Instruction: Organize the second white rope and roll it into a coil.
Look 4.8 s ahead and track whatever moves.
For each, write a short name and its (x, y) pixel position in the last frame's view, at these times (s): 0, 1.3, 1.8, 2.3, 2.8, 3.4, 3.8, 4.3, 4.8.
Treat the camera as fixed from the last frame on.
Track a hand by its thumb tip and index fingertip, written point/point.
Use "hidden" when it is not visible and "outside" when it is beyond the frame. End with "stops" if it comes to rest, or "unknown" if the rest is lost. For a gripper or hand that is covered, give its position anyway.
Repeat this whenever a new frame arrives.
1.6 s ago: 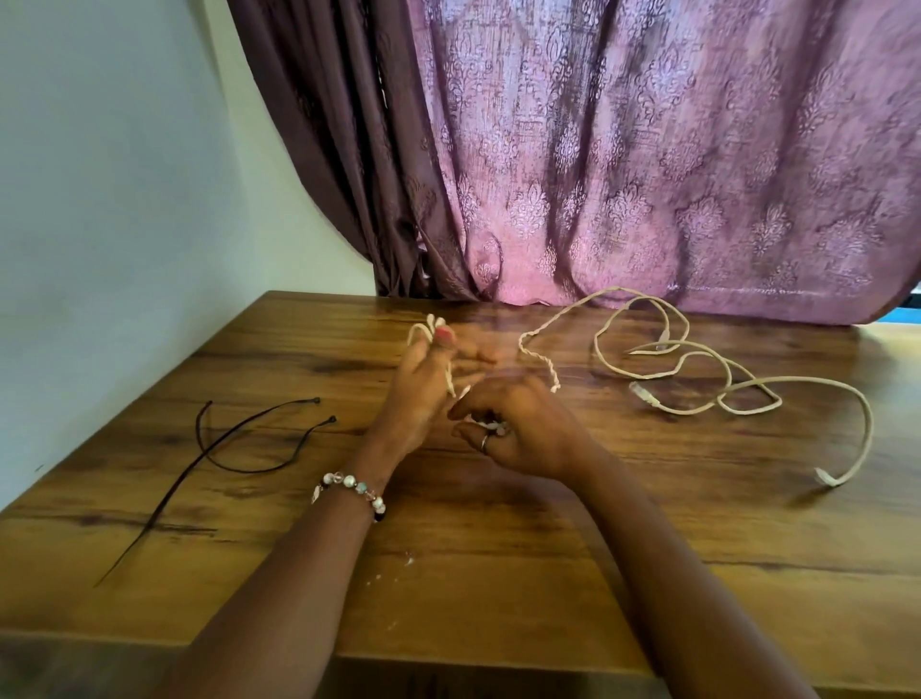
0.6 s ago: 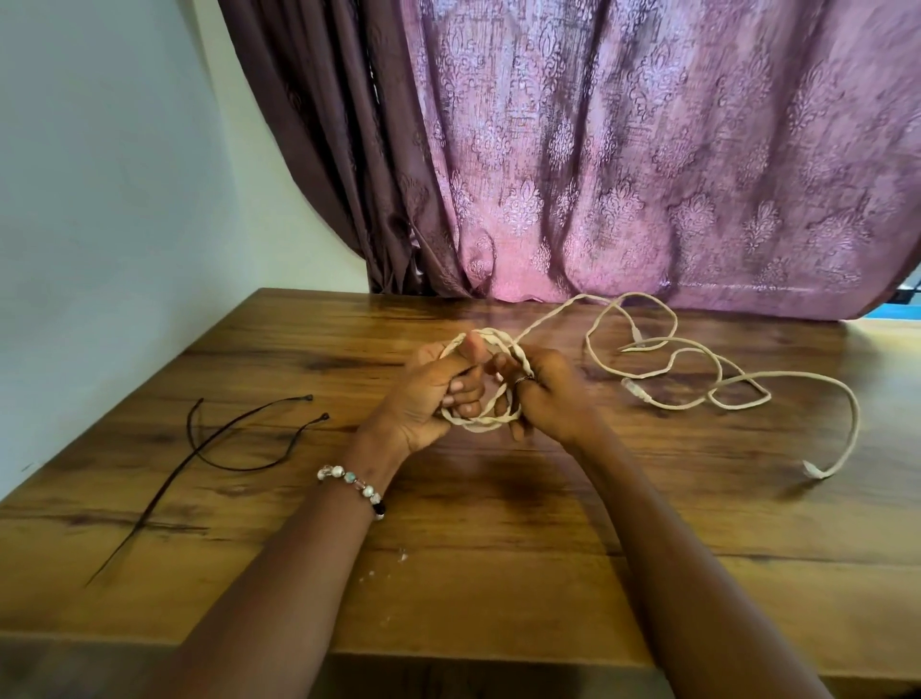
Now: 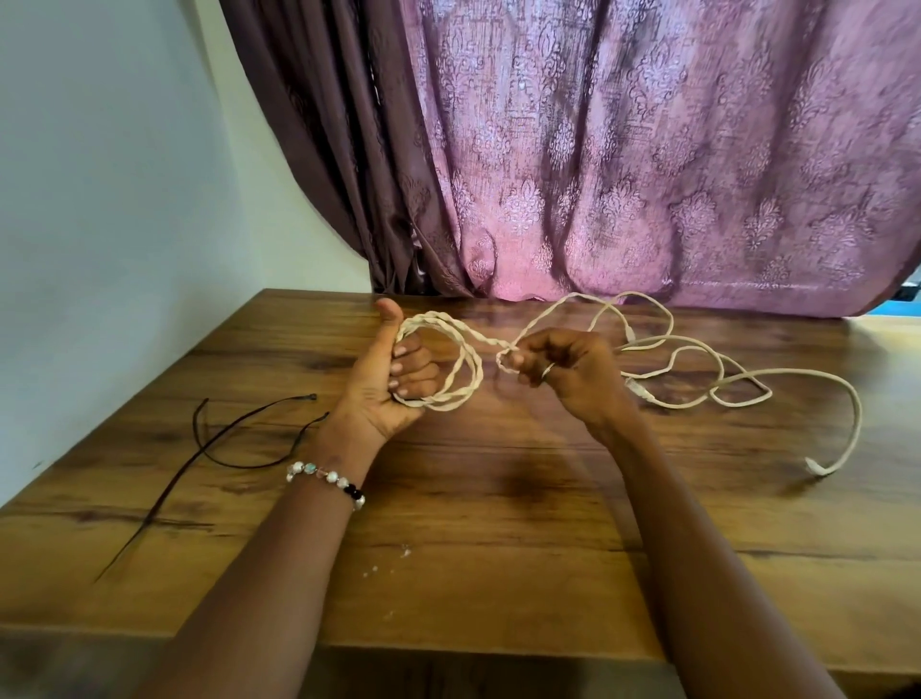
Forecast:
twisted white rope: (446, 360) (460, 355) (490, 368) (482, 372) (424, 345) (457, 357) (469, 381) (499, 410) (474, 370)
left hand: (393, 296)/(400, 355) (451, 327)/(473, 348) (446, 314)/(456, 361) (433, 309)/(446, 363) (357, 302)/(377, 340) (459, 329)/(475, 348) (441, 375)/(452, 399) (503, 360)/(475, 404) (442, 311)/(444, 359)
right hand: (512, 360)/(510, 349) (465, 385)/(464, 385) (510, 339)/(487, 327) (496, 357)/(490, 356) (562, 343)/(551, 328) (474, 404)/(464, 396) (467, 395)/(462, 379) (564, 320)/(569, 332) (527, 337)/(525, 354)

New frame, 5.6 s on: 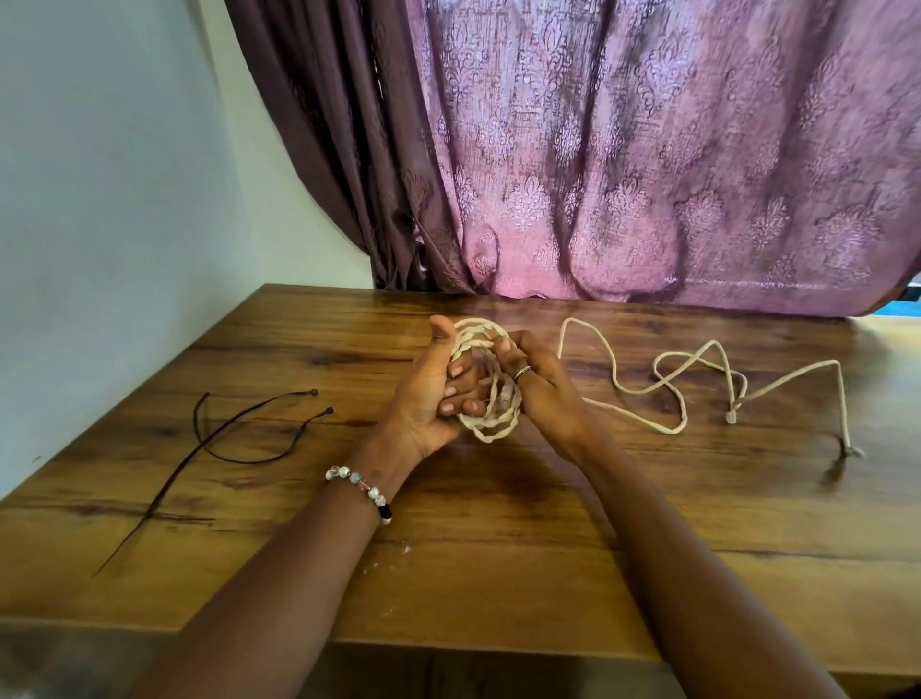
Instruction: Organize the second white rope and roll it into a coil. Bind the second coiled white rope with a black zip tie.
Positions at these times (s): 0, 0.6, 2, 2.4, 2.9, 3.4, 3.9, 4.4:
twisted white rope: (484, 379) (491, 377) (492, 403) (492, 408) (496, 408) (499, 405) (468, 415) (453, 410)
black zip tie: (246, 461) (246, 461) (246, 461) (246, 461) (246, 461) (246, 461) (246, 461) (216, 450)
left hand: (436, 313)/(456, 374) (466, 316)/(502, 367) (498, 341)/(496, 375) (480, 339)/(488, 368) (491, 348)/(487, 360) (480, 337)/(475, 347) (442, 335)/(432, 337) (333, 392)/(330, 394)
right hand: (496, 342)/(487, 350) (529, 358)/(514, 346) (510, 352)/(488, 348) (498, 398)/(487, 338) (486, 373)/(480, 378) (512, 325)/(509, 370) (462, 341)/(449, 368) (456, 350)/(458, 373)

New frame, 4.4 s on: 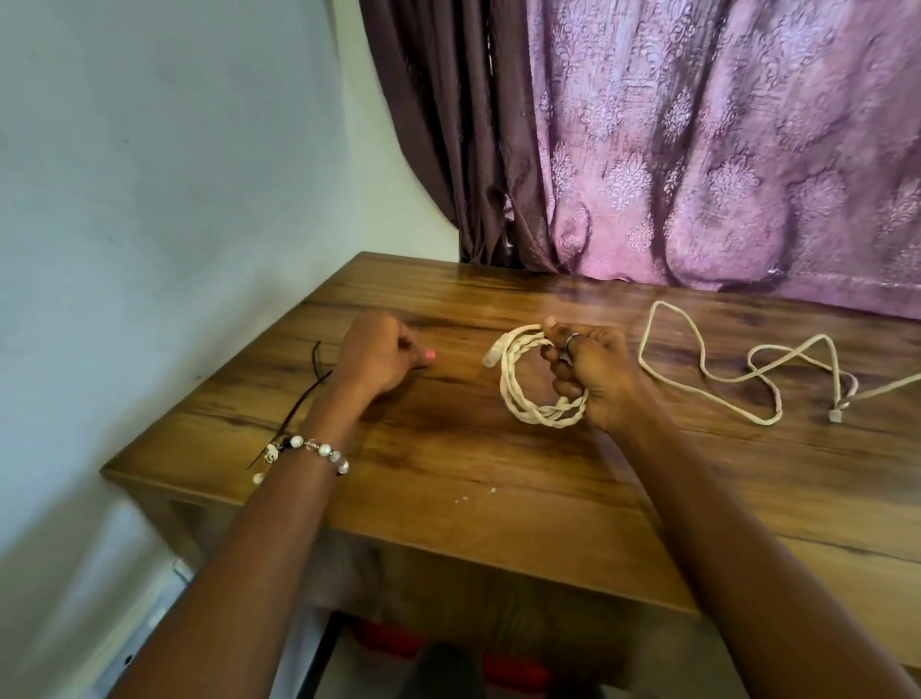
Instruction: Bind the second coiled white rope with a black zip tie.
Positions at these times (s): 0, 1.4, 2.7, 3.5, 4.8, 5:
twisted white rope: (538, 376) (591, 354) (596, 363) (594, 363) (597, 373) (596, 371)
black zip tie: (334, 386) (585, 334) (594, 348) (577, 319) (573, 378) (570, 378)
left hand: (429, 349)/(426, 351) (583, 341)/(560, 329) (595, 341)/(571, 320) (549, 278)/(565, 290) (578, 304)/(581, 307) (574, 309)/(573, 327)
right hand: (546, 320)/(547, 341) (606, 304)/(596, 310) (596, 319)/(600, 339) (597, 324)/(604, 297) (601, 317)/(599, 306) (606, 315)/(604, 306)

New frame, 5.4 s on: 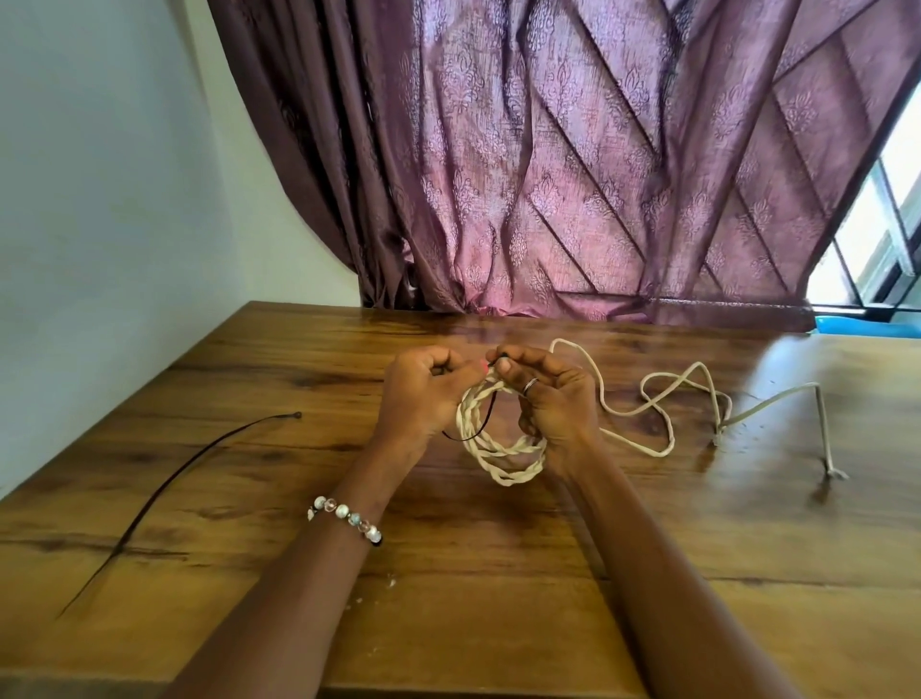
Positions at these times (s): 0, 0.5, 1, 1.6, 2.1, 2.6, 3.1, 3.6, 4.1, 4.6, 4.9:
twisted white rope: (499, 428) (497, 432) (503, 437) (508, 449) (512, 457) (506, 448) (496, 467) (502, 448) (494, 453) (503, 455) (500, 447)
black zip tie: (468, 440) (468, 441) (475, 433) (484, 472) (476, 388) (479, 380) (435, 381) (470, 356) (454, 344) (511, 337) (548, 391)
left hand: (485, 361)/(469, 387) (480, 365)/(478, 377) (492, 365)/(492, 365) (490, 363)/(491, 352) (399, 328)/(406, 335) (468, 348)/(475, 355) (405, 332)/(421, 343) (490, 370)/(494, 378) (471, 372)/(483, 378) (506, 400)/(504, 405) (502, 394)/(500, 396)
right hand: (500, 366)/(497, 358) (496, 367)/(490, 359) (496, 373)/(490, 369) (489, 382)/(481, 388) (485, 388)/(472, 399) (483, 382)/(482, 399) (462, 409)/(459, 424) (486, 386)/(491, 404) (480, 390)/(474, 400) (491, 393)/(489, 398) (503, 387)/(500, 383)

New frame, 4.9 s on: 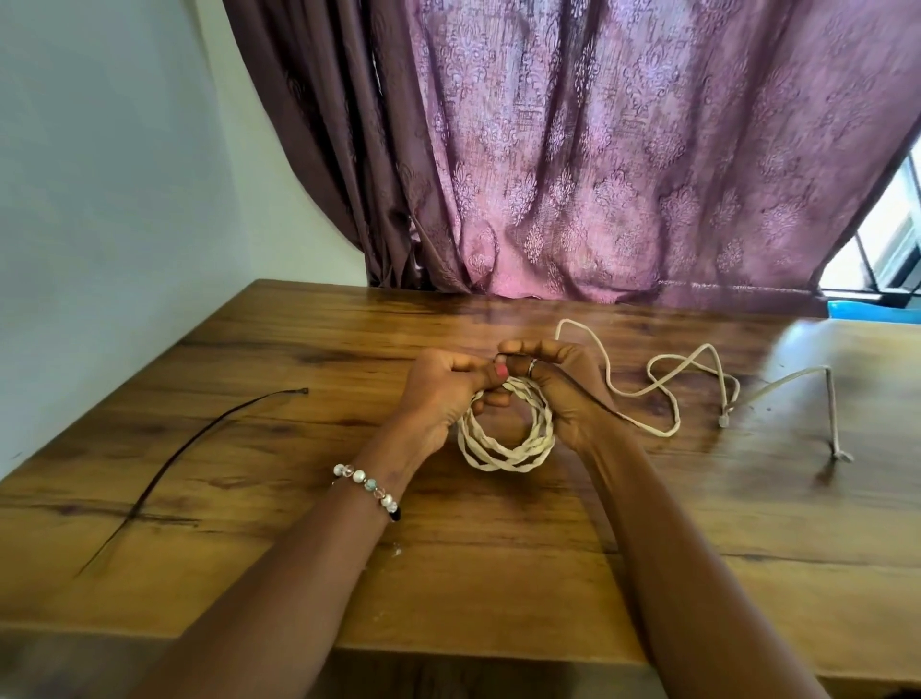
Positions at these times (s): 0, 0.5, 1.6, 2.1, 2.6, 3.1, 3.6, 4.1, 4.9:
twisted white rope: (505, 424) (508, 423) (477, 408) (490, 403) (501, 409) (508, 414) (506, 412) (484, 400) (497, 411)
black zip tie: (554, 369) (558, 314) (510, 401) (485, 412) (488, 398) (548, 333) (533, 331) (496, 378) (495, 384)
left hand: (508, 371)/(506, 374) (510, 366)/(511, 369) (489, 367)/(480, 359) (504, 361)/(499, 338) (516, 365)/(507, 336) (526, 378)/(508, 352) (512, 369)/(495, 367) (483, 356)/(479, 353) (507, 373)/(505, 347)
right hand: (509, 364)/(506, 360) (526, 330)/(515, 338) (475, 407)/(470, 390) (524, 374)/(499, 379) (525, 374)/(510, 365) (532, 353)/(534, 342) (523, 351)/(516, 335) (484, 383)/(481, 357) (520, 390)/(495, 390)

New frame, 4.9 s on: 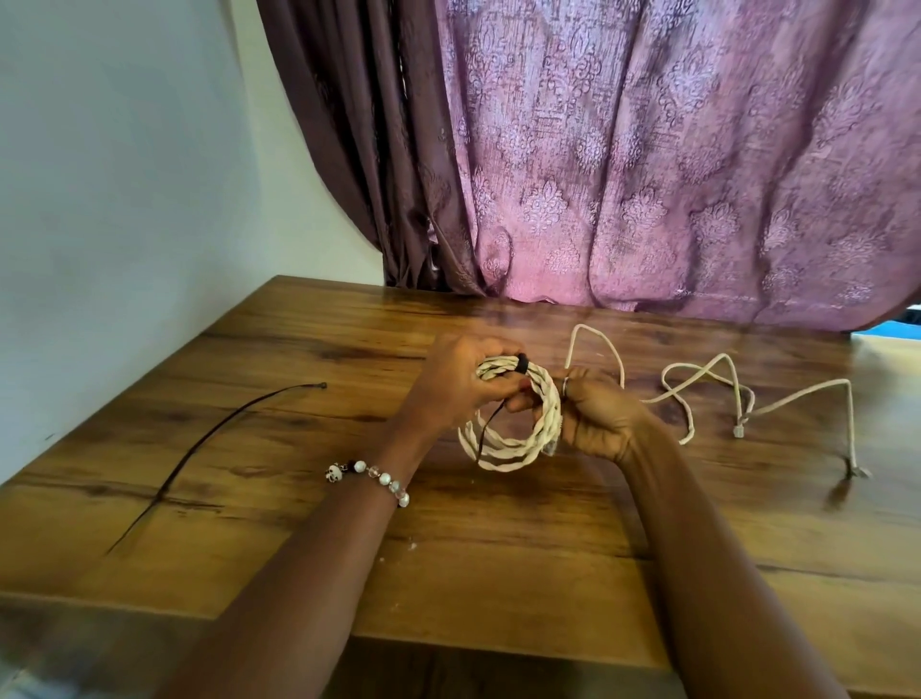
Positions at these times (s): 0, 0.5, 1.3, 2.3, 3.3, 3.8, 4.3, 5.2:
twisted white rope: (512, 412) (515, 415) (521, 408) (524, 439) (519, 423) (496, 398) (495, 396) (516, 412)
black zip tie: (511, 386) (519, 371) (526, 361) (544, 384) (523, 363) (499, 353) (499, 353) (526, 356)
left hand: (523, 375)/(523, 350) (531, 370)/(530, 345) (529, 363)/(524, 348) (548, 410)/(536, 368) (532, 387)/(533, 377) (491, 370)/(496, 356) (507, 357)/(510, 342) (533, 370)/(531, 344)
right hand: (536, 393)/(511, 392) (536, 390)/(513, 391) (532, 389)/(520, 378) (560, 354)/(566, 318) (526, 356)/(519, 326) (506, 376)/(498, 366) (550, 331)/(540, 328) (538, 362)/(532, 356)

